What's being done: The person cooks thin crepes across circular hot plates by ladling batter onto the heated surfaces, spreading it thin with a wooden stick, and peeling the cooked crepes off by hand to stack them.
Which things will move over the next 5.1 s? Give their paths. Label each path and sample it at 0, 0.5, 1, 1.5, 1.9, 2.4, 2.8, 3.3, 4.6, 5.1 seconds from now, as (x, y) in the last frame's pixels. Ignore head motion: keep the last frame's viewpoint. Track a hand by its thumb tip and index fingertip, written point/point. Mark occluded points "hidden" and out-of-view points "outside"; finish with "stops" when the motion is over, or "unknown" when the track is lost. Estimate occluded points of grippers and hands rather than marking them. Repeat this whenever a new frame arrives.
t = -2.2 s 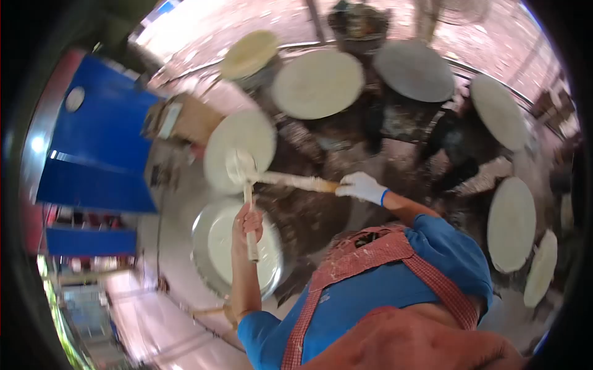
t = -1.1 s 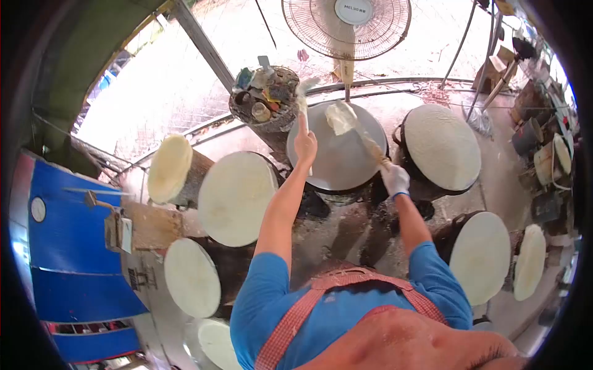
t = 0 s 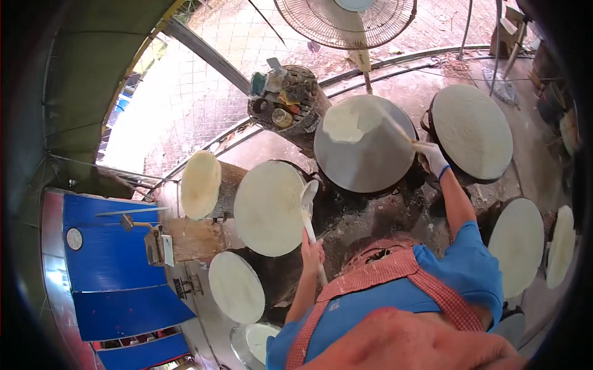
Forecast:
metal ladle with pale handle: (307, 220) (324, 242) (326, 257) (329, 266) (320, 273) (311, 290) (307, 296) (323, 285) (323, 272) (321, 248)
long wooden spreading stick: (397, 128) (360, 136) (367, 154) (377, 155) (401, 171) (370, 204) (390, 192) (415, 173) (394, 168) (404, 157)
left hand: (322, 241)/(306, 226) (341, 263)/(326, 252) (342, 273)/(328, 263) (346, 281)/(332, 273) (334, 292)/(323, 281) (318, 309)/(311, 294) (313, 313)/(311, 307) (321, 297)/(322, 308) (323, 283)/(320, 293) (321, 259)/(323, 259)
right hand: (410, 151)/(407, 150) (402, 143)/(399, 144) (406, 145)/(402, 146) (409, 146)/(408, 146) (446, 171)/(445, 171) (396, 232)/(399, 226) (403, 219)/(405, 215) (414, 194)/(416, 187) (407, 194)/(405, 190) (422, 170)/(423, 167)

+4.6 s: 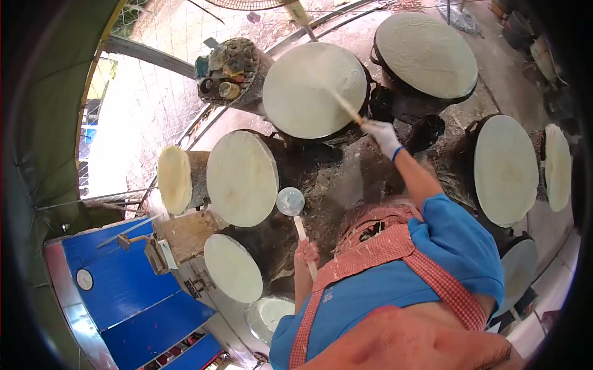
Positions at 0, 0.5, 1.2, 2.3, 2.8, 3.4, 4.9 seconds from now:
metal ladle with pale handle: (300, 228) (291, 203) (300, 151) (421, 235) (401, 233) (400, 216) (332, 282)
long wooden spreading stick: (345, 105) (351, 91) (347, 123) (481, 263) (462, 202) hidden (316, 173)
large thin round crepe: (506, 170) (506, 170) (506, 170) (506, 170) (507, 174) (555, 135) (559, 191)
left hand: (304, 239)/(303, 250) (295, 215)/(296, 215) (315, 160)/(314, 159) (414, 236)/(424, 239) (393, 238)/(405, 240) (395, 221)/(405, 219) (338, 284)/(341, 286)
right hand: (365, 127)/(363, 124) (374, 100)/(375, 96) (385, 154)/(385, 147) (466, 301)/(473, 299) (490, 231)/(497, 222) unknown

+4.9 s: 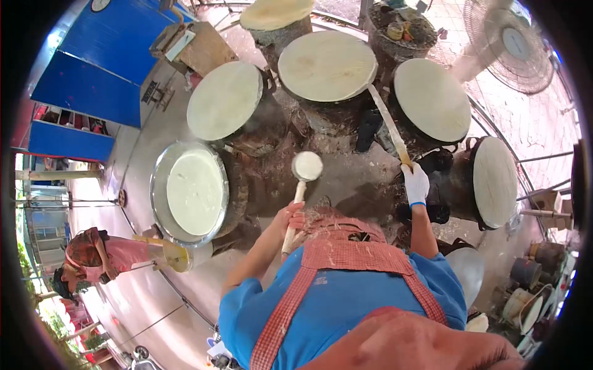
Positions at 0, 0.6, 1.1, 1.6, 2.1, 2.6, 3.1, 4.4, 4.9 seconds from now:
metal ladle with pale handle: (299, 194) (285, 195) (231, 233) (207, 221) (108, 221) (129, 200) (269, 230) (387, 360) (381, 328)
long wooden spreading stick: (389, 125) (347, 109) (239, 153) (204, 194) (150, 180) (176, 177) (301, 276) outside outside
left hand: (301, 201)/(301, 205) (286, 198)/(288, 204) (240, 240)/(235, 232) (212, 223)/(212, 227) (108, 222)/(111, 223) (129, 205)/(131, 203) (269, 225)/(271, 235) (383, 356)/(393, 367) (370, 317)/(385, 327)
right hand: (406, 165)/(410, 165) (374, 134)/(380, 125) (282, 142)/(284, 138) (218, 184)/(225, 175) (177, 191)/(178, 178) (202, 190)/(210, 188) (301, 309)/(308, 305) outside outside

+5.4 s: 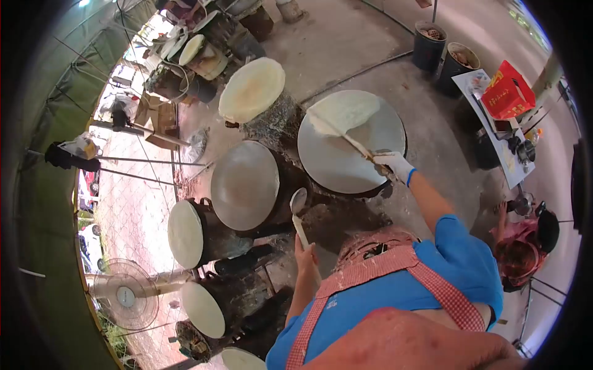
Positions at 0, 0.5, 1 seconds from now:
metal ladle with pale handle: (300, 229) (303, 255) (308, 267)
long wooden spreading stick: (347, 137) (370, 138) (364, 120)
left hand: (313, 245)/(298, 232) (320, 264)/(308, 255) (325, 272)/(314, 267)
right hand: (377, 160)/(375, 163) (398, 141)/(397, 143) (379, 123)/(376, 124)

